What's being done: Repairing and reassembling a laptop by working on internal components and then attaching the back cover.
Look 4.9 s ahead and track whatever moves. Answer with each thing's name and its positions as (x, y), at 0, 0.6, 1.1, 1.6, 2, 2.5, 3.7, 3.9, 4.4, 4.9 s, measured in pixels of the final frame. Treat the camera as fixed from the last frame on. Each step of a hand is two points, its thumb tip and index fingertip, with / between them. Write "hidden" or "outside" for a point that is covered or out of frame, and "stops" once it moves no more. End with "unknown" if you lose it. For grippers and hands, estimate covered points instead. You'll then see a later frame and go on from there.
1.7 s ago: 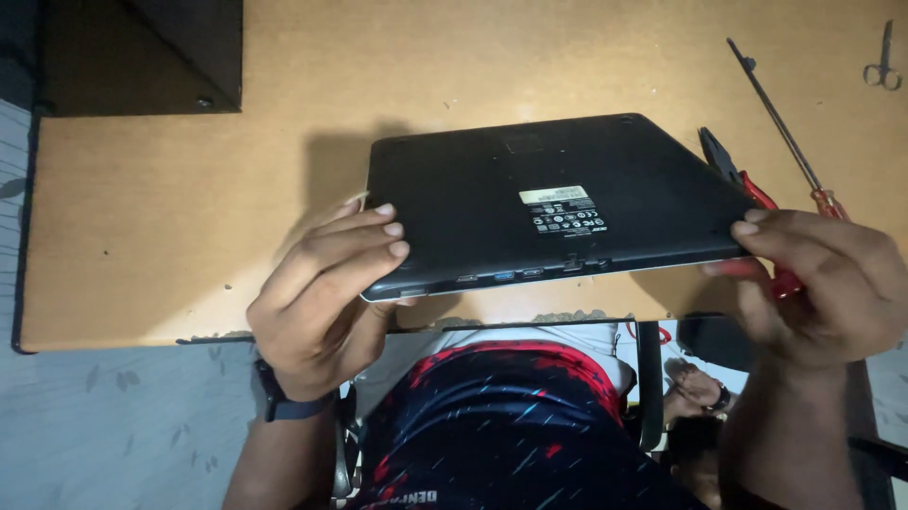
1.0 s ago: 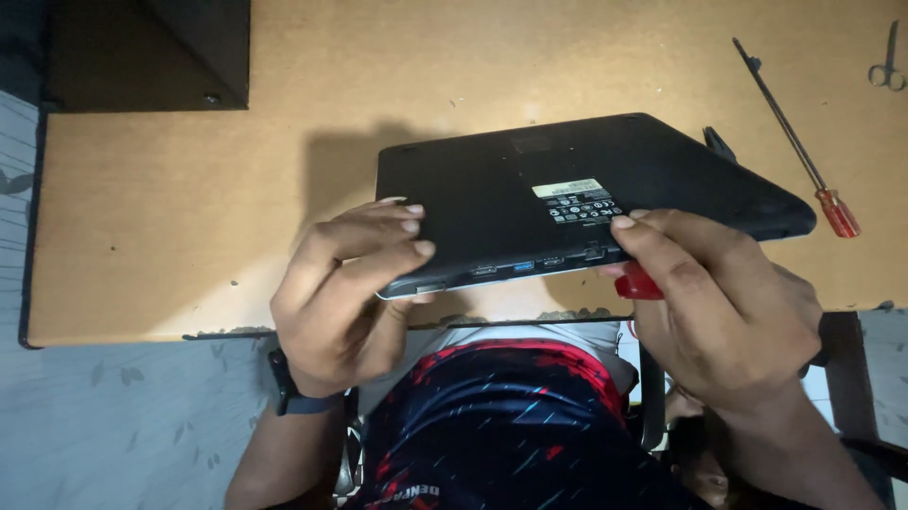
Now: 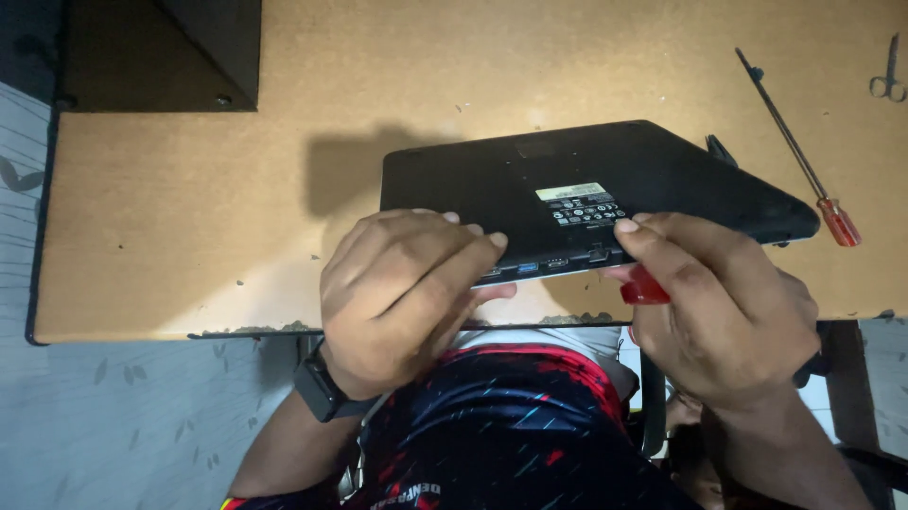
black and silver laptop: (572, 205) (564, 206) (553, 208) (560, 209) (553, 219) (570, 180) (567, 146) (551, 150) (558, 155) (568, 171)
small red-handled screwdriver: (647, 290) (752, 283) (810, 225) (831, 216) (826, 226) (766, 207) (775, 164) (775, 156) (782, 164) (792, 184)
left hand: (512, 286)/(501, 245) (501, 287)/(492, 254) (476, 277)/(456, 264) (474, 269)/(455, 247) (468, 280)/(443, 253) (475, 211)/(440, 168) (389, 172)/(359, 109) (394, 169)/(362, 121) (404, 182)/(371, 139) (396, 211)/(372, 187)
right hand: (654, 230)/(624, 229) (661, 258)/(721, 220) (743, 209)/(747, 186) (735, 194)/(755, 190) (727, 213)/(751, 204) (712, 179)/(723, 147) (727, 162)/(720, 185) (732, 154)/(718, 184) (735, 167)/(729, 203) (744, 197)/(746, 149)

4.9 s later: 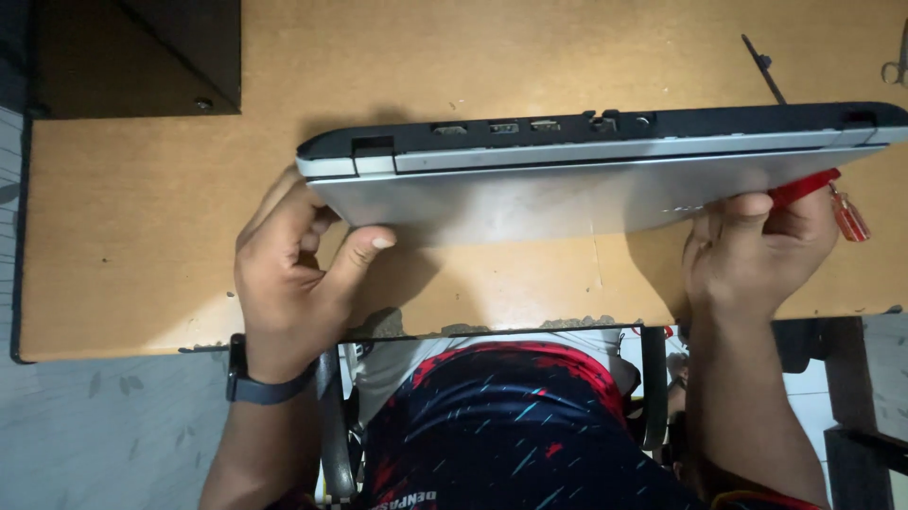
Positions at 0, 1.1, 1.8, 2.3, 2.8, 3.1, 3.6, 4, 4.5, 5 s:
black and silver laptop: (567, 177) (575, 192) (579, 189) (580, 196) (580, 186) (577, 183) (574, 186) (576, 187) stops
small red-handled screwdriver: (803, 187) (813, 206) (875, 198) (852, 195) (832, 193) (825, 188) (827, 191) (829, 195) (822, 202) (819, 208)
left hand: (387, 225)/(362, 197) (353, 237)/(338, 216) (356, 239)/(337, 210) (354, 242)/(335, 212) (351, 243)/(345, 208) (348, 238)/(340, 194) (355, 236)/(339, 251) (355, 238)/(341, 249) (359, 243)/(347, 249) (356, 242)/(336, 260)
right hand: (753, 202)/(754, 148) (752, 213)/(754, 191) (828, 194)/(802, 177) (888, 179)/(845, 162) (818, 184)/(780, 177) (799, 185)/(774, 181) (781, 165)/(763, 216) (784, 180)/(762, 214) (793, 190)/(773, 221) (787, 198)/(764, 219)

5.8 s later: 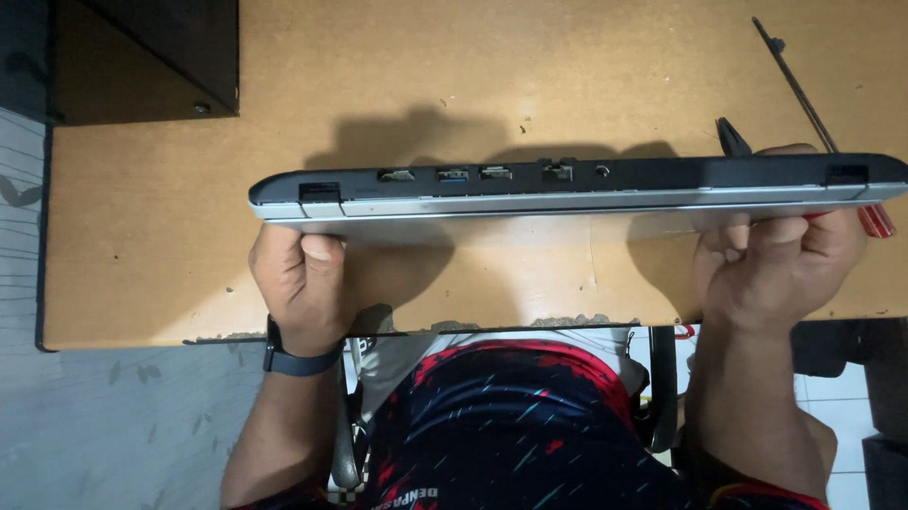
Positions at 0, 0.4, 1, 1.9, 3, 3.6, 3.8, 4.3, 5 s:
black and silver laptop: (558, 198) (555, 207) (560, 205) (562, 204) (556, 208) (543, 207) (547, 211) (554, 228) (560, 225)
left hand: (317, 237)/(337, 236) (315, 244)/(359, 207) (320, 245)/(355, 207) (322, 247)/(349, 202) (321, 247)/(356, 198) (304, 243)/(330, 194) (309, 245)/(342, 205) (327, 252)/(371, 204) (326, 251)/(373, 204)
right hand: (765, 181)/(762, 238) (780, 213)/(740, 204) (782, 207)/(737, 208) (786, 215)/(753, 230) (779, 229)/(738, 220) (767, 242)/(729, 218) (764, 244)/(729, 226) (768, 246)/(722, 255) (773, 246)/(738, 234)

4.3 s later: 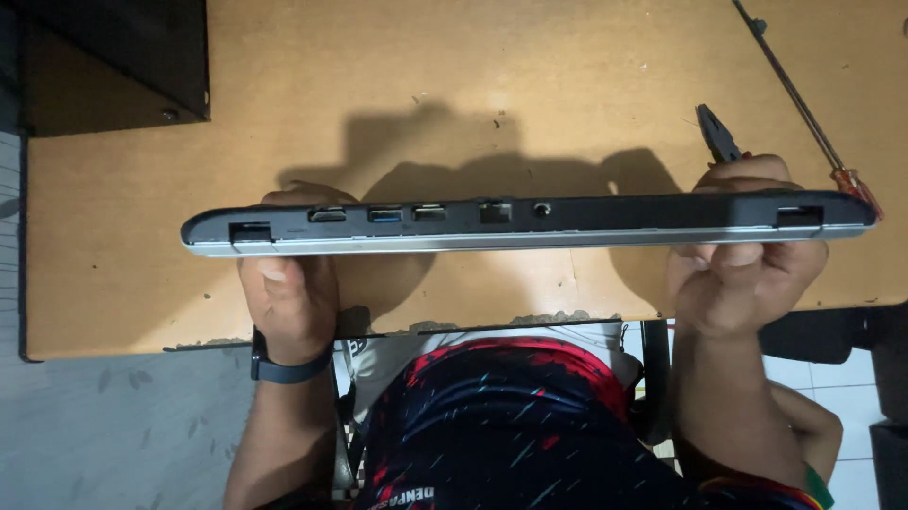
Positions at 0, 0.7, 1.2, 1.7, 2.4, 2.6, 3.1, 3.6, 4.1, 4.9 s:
black and silver laptop: (518, 227) (523, 223) (523, 224) (522, 222) (518, 218) (519, 217) (508, 206) (509, 203) (517, 211) (518, 220)
left hand: (278, 261)/(332, 208) (276, 260)/(334, 207) (274, 258)/(335, 206) (276, 259)/(331, 207) (271, 254)/(329, 205) (273, 256)/(316, 207) (265, 249)/(301, 198) (267, 248)/(290, 197) (271, 244)/(324, 193) (270, 256)/(332, 203)
right hand: (738, 238)/(698, 247) (744, 237)/(713, 224) (743, 239)/(733, 209) (742, 239)/(715, 232) (735, 241)/(707, 237) (734, 242)/(712, 236) (720, 229)/(693, 221) (718, 231)/(695, 212) (721, 225)/(699, 220) (715, 227)/(701, 234)

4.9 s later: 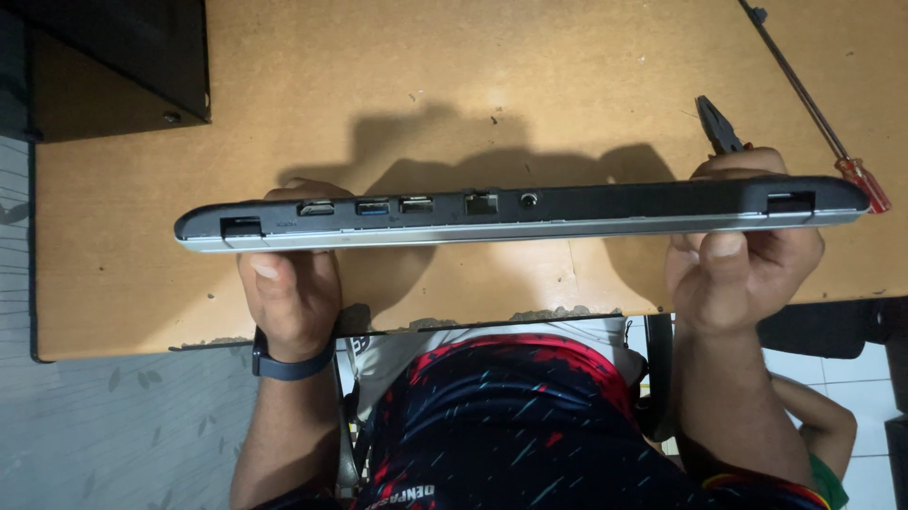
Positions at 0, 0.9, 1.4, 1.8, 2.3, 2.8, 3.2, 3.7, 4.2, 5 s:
black and silver laptop: (514, 218) (510, 221) (518, 227) (518, 227) (519, 236) (530, 214) (543, 204) (517, 203) (510, 198) (532, 196)
small red-handled screwdriver: hidden hidden hidden (886, 235) (877, 235) (857, 200) (816, 219) (774, 236) (751, 248) (863, 238)
left hand: (268, 257)/(330, 204) (268, 261)/(280, 204) (272, 260)/(291, 217) (267, 269)/(224, 200) (338, 258)/(329, 201) (356, 268)/(373, 202) (361, 258)/(379, 190) (377, 248)/(370, 178) (375, 244)/(374, 167) (377, 243)/(372, 167)
right hand: (713, 222)/(700, 229) (715, 239)/(692, 235) (735, 229)/(748, 195) (844, 239)/(813, 180) (781, 228)/(776, 181) (794, 207)/(789, 161) (714, 228)/(731, 164) (676, 219)/(718, 140) (710, 199)/(700, 140) (727, 211)/(776, 140)

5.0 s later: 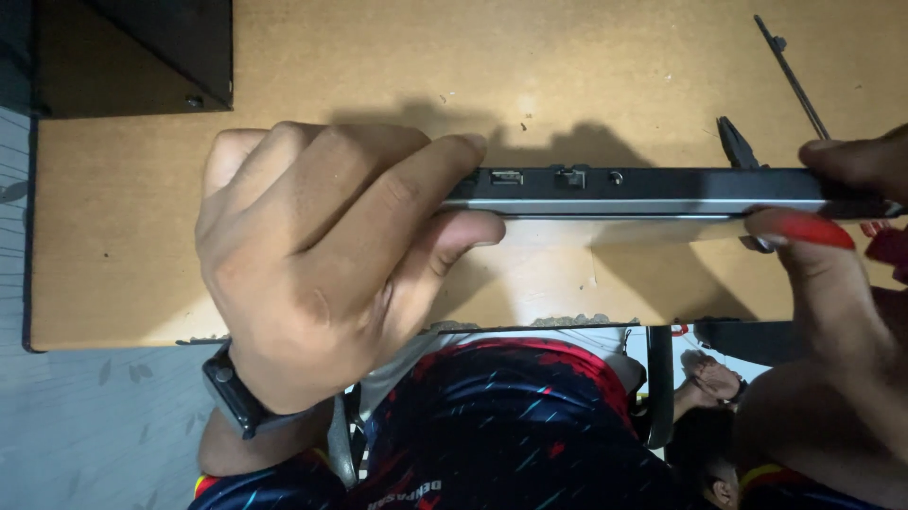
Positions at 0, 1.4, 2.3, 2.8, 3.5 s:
black and silver laptop: (586, 191) (576, 218) (579, 220) (576, 229) (579, 231)
small red-handled screwdriver: (890, 248) outside (902, 237) (907, 253) (904, 258)
left hand: (491, 223)/(470, 149) (457, 259)/(440, 188) (445, 254)/(444, 184) (447, 263)/(438, 197) (451, 270)/(442, 191)
right hand: (756, 217)/(808, 152) (800, 238)/(810, 178) (811, 250)/(817, 182) (814, 259)/(798, 190) (821, 261)/(794, 199)

